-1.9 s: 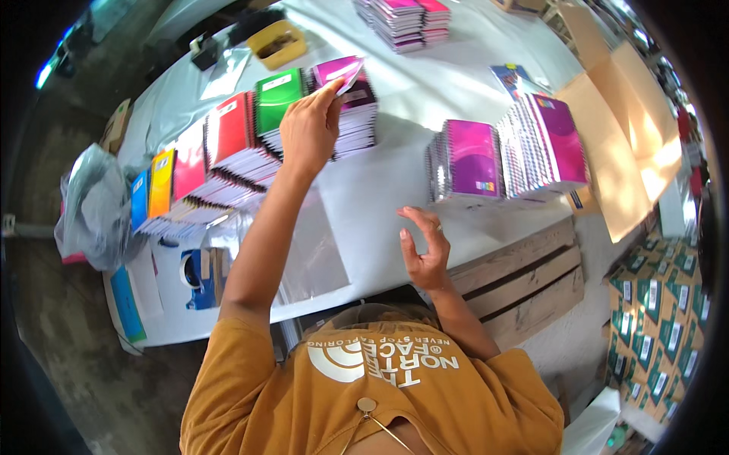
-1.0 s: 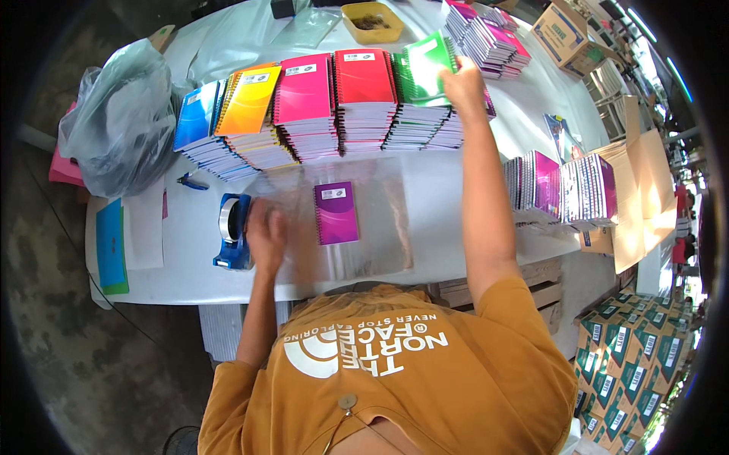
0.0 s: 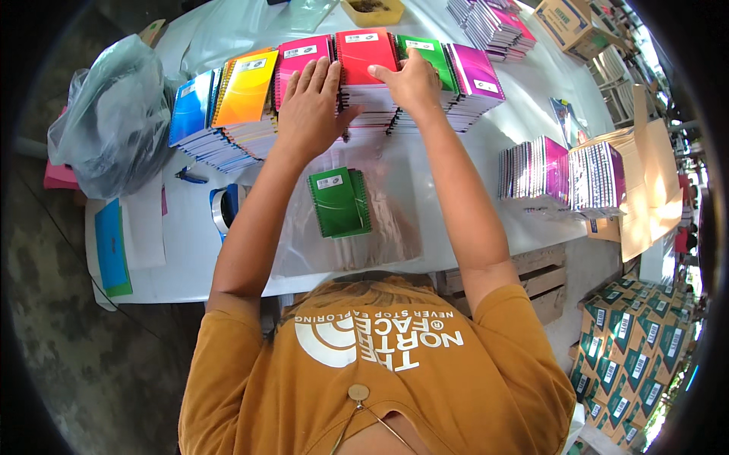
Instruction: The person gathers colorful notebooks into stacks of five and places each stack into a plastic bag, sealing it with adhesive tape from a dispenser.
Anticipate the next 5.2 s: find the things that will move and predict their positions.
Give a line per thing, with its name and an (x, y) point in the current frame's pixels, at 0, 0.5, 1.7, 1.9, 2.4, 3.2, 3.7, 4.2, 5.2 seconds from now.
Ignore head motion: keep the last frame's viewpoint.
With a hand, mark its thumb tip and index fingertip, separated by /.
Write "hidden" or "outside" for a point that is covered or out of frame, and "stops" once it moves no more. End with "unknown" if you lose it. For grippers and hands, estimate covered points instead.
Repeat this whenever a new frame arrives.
red spiral notebooks: (367, 57) (341, 175) (344, 211) hidden hidden hidden hidden hidden hidden
pink spiral notebooks: (303, 63) (303, 63) (340, 152) (348, 185) (341, 195) (334, 189) (334, 189) (322, 171) hidden
yellow spiral notebooks: (245, 89) (245, 89) (245, 89) (245, 89) (245, 89) (271, 101) (345, 199) (334, 209) (356, 250)
left hand: (354, 101)/(337, 56) (329, 219)/(341, 198) (306, 193)/(319, 167) (323, 222)/(336, 198) (293, 163)/(273, 123) (259, 147)/(252, 126) (346, 232)/(347, 218) (335, 228)/(309, 192) (352, 258)/(339, 225)
right hand: (381, 68)/(400, 61) (367, 172)/(363, 166) (431, 131)/(386, 135) (375, 146)/(362, 147) (351, 196)/(381, 167) (395, 153)/(378, 140) (367, 181)/(370, 175) (339, 207)/(350, 178) (352, 259)/(353, 211)

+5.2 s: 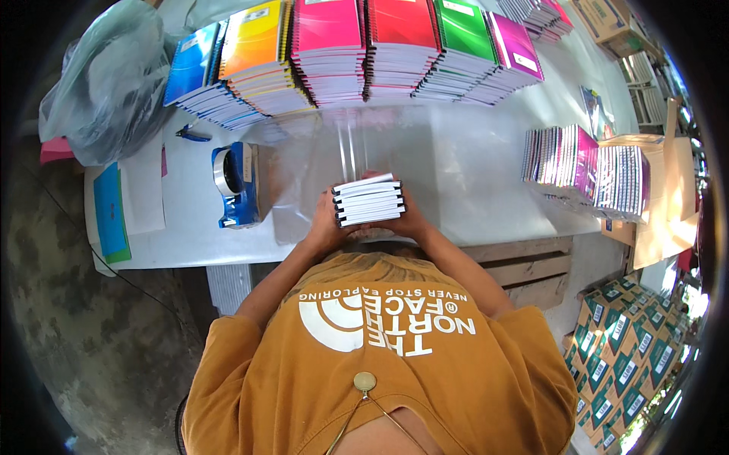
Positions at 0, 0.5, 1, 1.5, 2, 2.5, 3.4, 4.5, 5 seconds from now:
yellow spiral notebooks: (369, 218) (363, 172) (336, 212) (346, 179) hidden hidden hidden hidden hidden
blue spiral notebook: (193, 64) (185, 67) (361, 187) (359, 197) (359, 194) (359, 204) (371, 217) (352, 179) (348, 168)
left hand: (364, 226)/(352, 191) (190, 99)/(178, 73) (305, 149)/(300, 108) (339, 203)/(316, 148) (353, 204)/(326, 151) (350, 202)/(345, 172) (351, 205)/(343, 177) (360, 208)/(339, 180) (354, 193)/(328, 196)
right hand: (365, 229)/(370, 177) (368, 176)/(359, 154) (375, 183)/(356, 175) (371, 207)/(377, 147) (370, 210)/(382, 146) (363, 205)/(367, 165) (371, 205)/(370, 178) (362, 196)/(369, 176) (356, 181)/(378, 191)

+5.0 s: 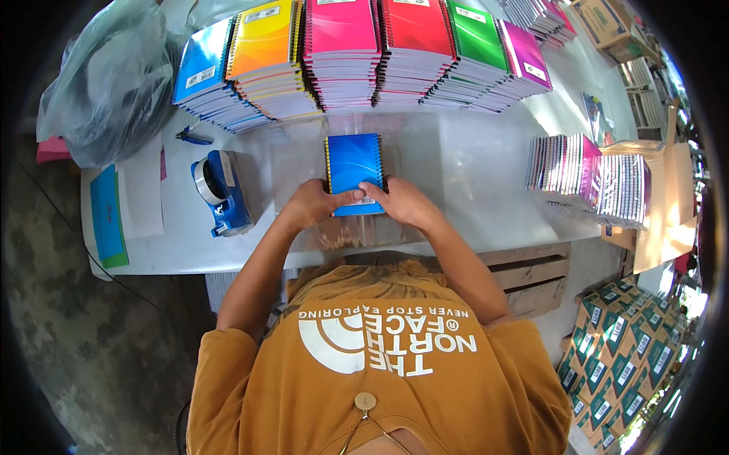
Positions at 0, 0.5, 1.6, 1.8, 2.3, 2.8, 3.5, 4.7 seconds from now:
blue spiral notebook: (354, 173) (357, 177) (361, 175) (361, 175) (361, 175) (361, 175) (361, 175) (358, 190)
left hand: (361, 199)/(332, 201) (343, 175)/(324, 150) (306, 185)/(278, 173) (305, 187)/(282, 174) (329, 235)/(342, 243) (321, 228)/(330, 233) (327, 196)/(318, 203) (363, 126)/(350, 117)
right hand: (362, 186)/(383, 196) (375, 172)/(391, 144) (415, 181)/(420, 166) (416, 170)/(428, 156) (417, 207)/(409, 219) (427, 213)/(420, 220) (410, 173)/(410, 177) (363, 200)/(371, 197)

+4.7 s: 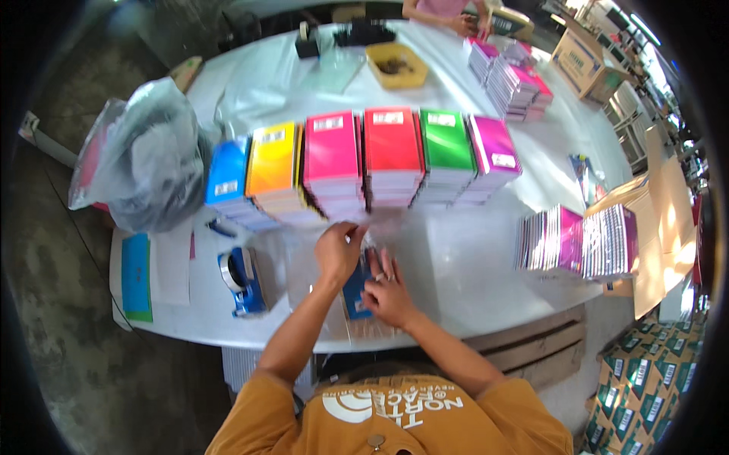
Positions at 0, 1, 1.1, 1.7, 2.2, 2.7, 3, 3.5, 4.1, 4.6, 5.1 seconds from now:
blue spiral notebook: (360, 287) (365, 281) (364, 281) (364, 282) (364, 280) (361, 286) hidden hidden hidden (352, 298) (356, 301)
left hand: (362, 232)/(352, 224) (314, 335)/(295, 315) (235, 311)/(225, 309) (244, 323)/(247, 326) (350, 281)/(325, 264) (340, 278)/(324, 250) (350, 288)/(338, 269) (372, 315)/(331, 265) (354, 306)/(357, 290) (246, 295)/(249, 298) (237, 309)/(246, 305)
right hand: (364, 295)/(371, 293) (373, 302)/(374, 302) (375, 299)/(373, 302) (379, 294)/(361, 257) (372, 294)/(360, 232) (364, 270)/(372, 241) (371, 259)/(370, 244) (360, 303)/(362, 274) (366, 289)/(363, 286) (373, 292)/(369, 297) (373, 290)/(370, 295)

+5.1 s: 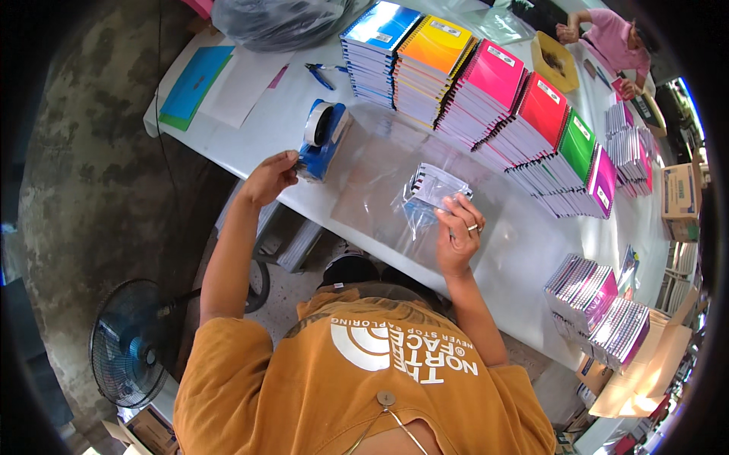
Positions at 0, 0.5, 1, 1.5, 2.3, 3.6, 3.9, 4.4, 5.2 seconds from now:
left hand: (290, 155)/(301, 156) (282, 187)/(284, 188) (426, 210)/(414, 224) (400, 216)/(387, 216) (394, 174)/(389, 114) (430, 188)/(444, 179) (360, 175)/(362, 157) (283, 162)/(296, 167) (420, 203)/(409, 221)
right hand: (442, 213)/(439, 215) (442, 212)/(439, 214) (436, 214)/(442, 212) (427, 220)/(437, 188) (448, 215)/(488, 164) (433, 199)/(451, 184) (432, 204)/(433, 205) (435, 206)/(434, 208) (425, 212)/(430, 190)

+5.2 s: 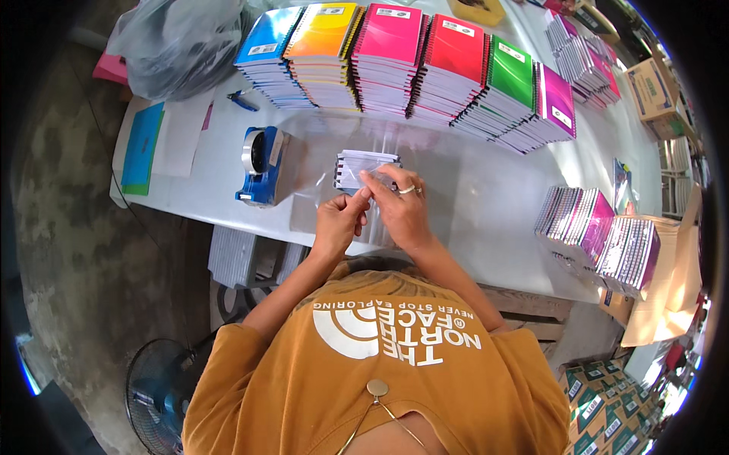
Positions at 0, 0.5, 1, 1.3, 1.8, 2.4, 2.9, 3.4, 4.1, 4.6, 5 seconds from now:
clear plastic wrapper: (367, 174) (400, 180) (604, 222) stops
pair of purple spiral notebooks: (557, 101) (557, 101) (557, 101) (557, 101) (556, 101) (429, 186) (385, 170) (384, 181) (391, 165) stops
green spiral notebook: (510, 73) (510, 73) (510, 73) (510, 73) (510, 73) (510, 73) (510, 73) (510, 73) (486, 77) (387, 184) (377, 189)
pair of red spiral notebooks: (457, 49) (457, 49) (457, 49) (457, 49) (457, 49) (457, 49) (457, 49) (457, 49) (457, 49) (457, 48) (401, 88)
left hand: (366, 189)/(362, 210) (372, 199)/(385, 159) (576, 211)/(607, 211) (559, 135)/(575, 105) (542, 124)/(559, 109) (390, 216)/(401, 171) (363, 195)/(358, 162) (364, 210)/(359, 181) (368, 167)/(363, 141) (378, 162)/(368, 136) (376, 103)/(367, 86)
right hand: (374, 196)/(367, 174) (413, 208)/(425, 157) (577, 264)/(605, 254) (579, 253)/(598, 248) (549, 200)/(558, 185) (450, 179)/(447, 166) (407, 176)/(415, 158) (414, 168)/(424, 156) (492, 111)/(494, 106) (466, 61)/(500, 58) (421, 93)/(429, 84)

